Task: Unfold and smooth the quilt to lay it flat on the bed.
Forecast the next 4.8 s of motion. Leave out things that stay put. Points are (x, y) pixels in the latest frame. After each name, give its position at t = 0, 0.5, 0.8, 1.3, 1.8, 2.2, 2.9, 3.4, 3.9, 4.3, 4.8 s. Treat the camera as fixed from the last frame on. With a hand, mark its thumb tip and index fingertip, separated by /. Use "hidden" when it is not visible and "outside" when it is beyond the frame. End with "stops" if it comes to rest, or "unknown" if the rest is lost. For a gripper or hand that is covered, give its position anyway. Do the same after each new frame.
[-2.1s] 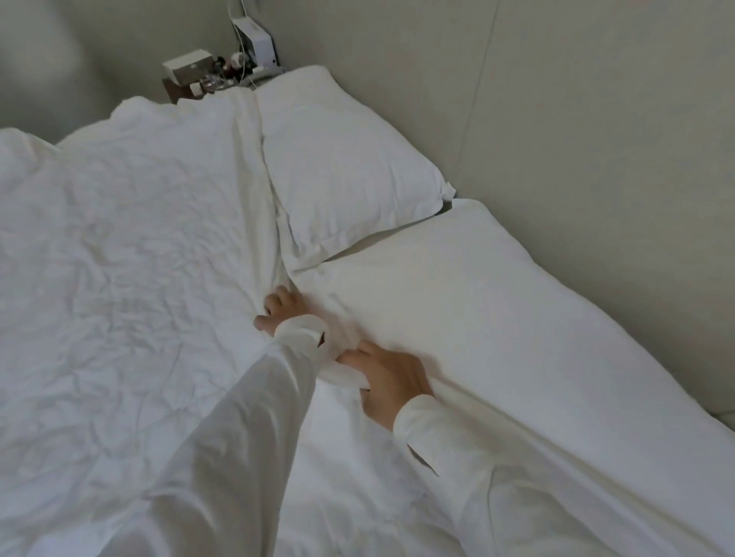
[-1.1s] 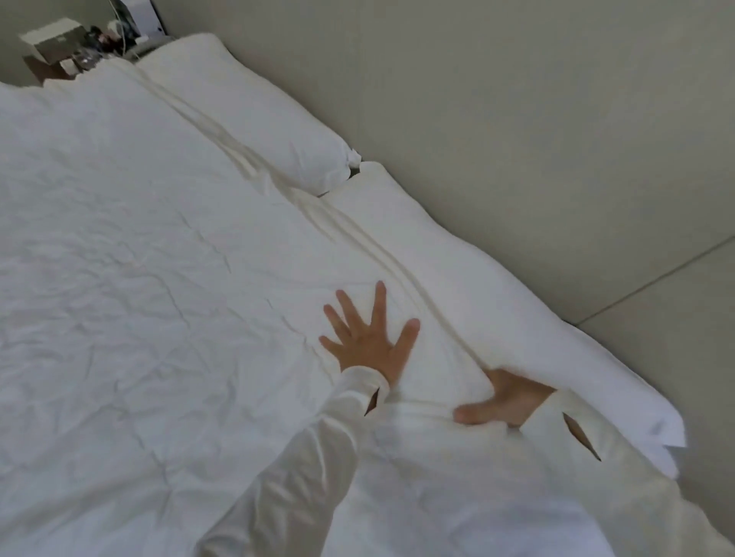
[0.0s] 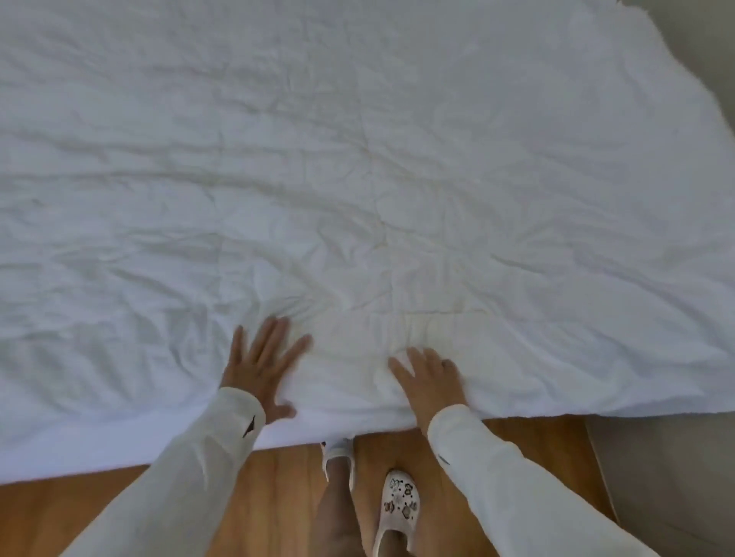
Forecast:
white quilt: (299, 161) (207, 190) (143, 232) (96, 233) outside outside outside outside outside outside outside
left hand: (294, 425)/(295, 344) (239, 459)/(252, 423) (146, 478)/(162, 408) outside/(34, 419) outside outside outside outside outside outside outside
right hand: (413, 401)/(393, 356) (426, 431)/(431, 411) (247, 465)/(236, 412) (168, 433)/(155, 408) outside outside outside outside outside outside outside

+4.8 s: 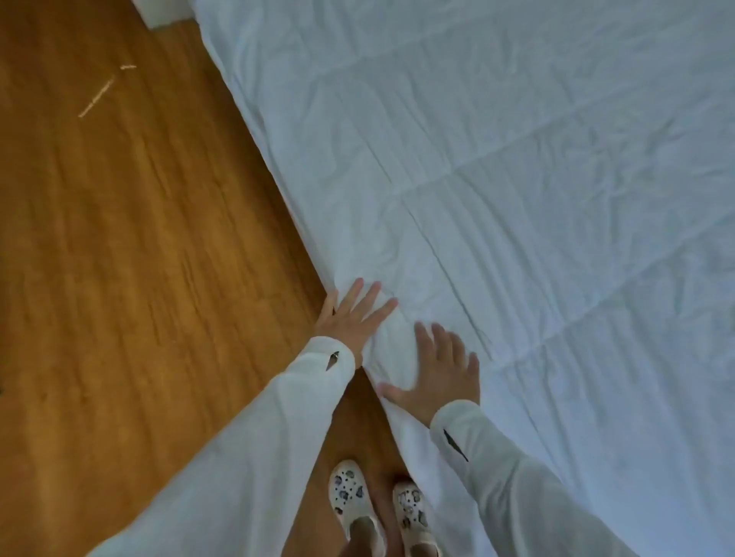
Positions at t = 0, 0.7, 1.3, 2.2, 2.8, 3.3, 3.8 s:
white quilt: (551, 184) (532, 148) (457, 30) outside outside outside outside
left hand: (361, 342)/(394, 294) (343, 230)/(341, 226) (256, 140)/(303, 148) (235, 39)/(264, 28) (180, 5)/outside outside outside
right hand: (380, 379)/(423, 320) (413, 310)/(410, 307) (285, 136)/(315, 139) (274, 88)/(286, 86) (215, 49)/(247, 51) outside outside

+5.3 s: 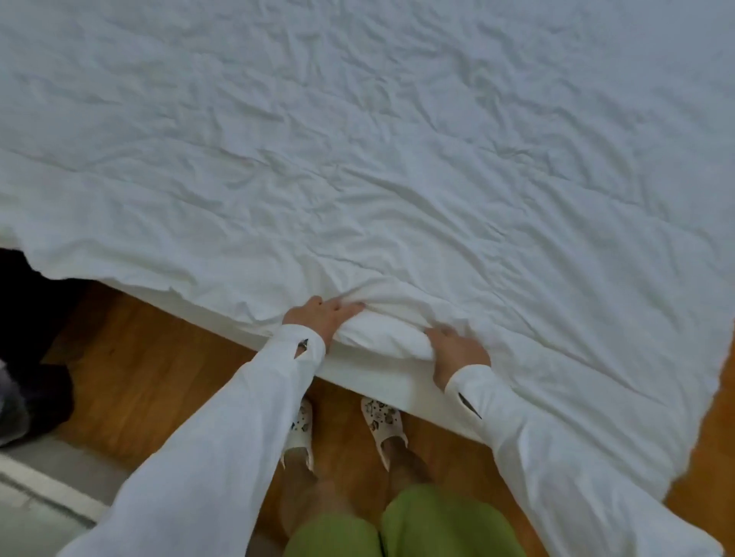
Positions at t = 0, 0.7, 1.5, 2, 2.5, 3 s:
white quilt: (390, 149) (312, 92) (196, 82) (93, 70) outside outside
left hand: (326, 336)/(362, 302) (180, 339)/(221, 281) (84, 285)/(97, 285) outside outside outside
right hand: (439, 365)/(428, 329) (254, 359)/(275, 305) (166, 321)/(194, 297) outside outside outside

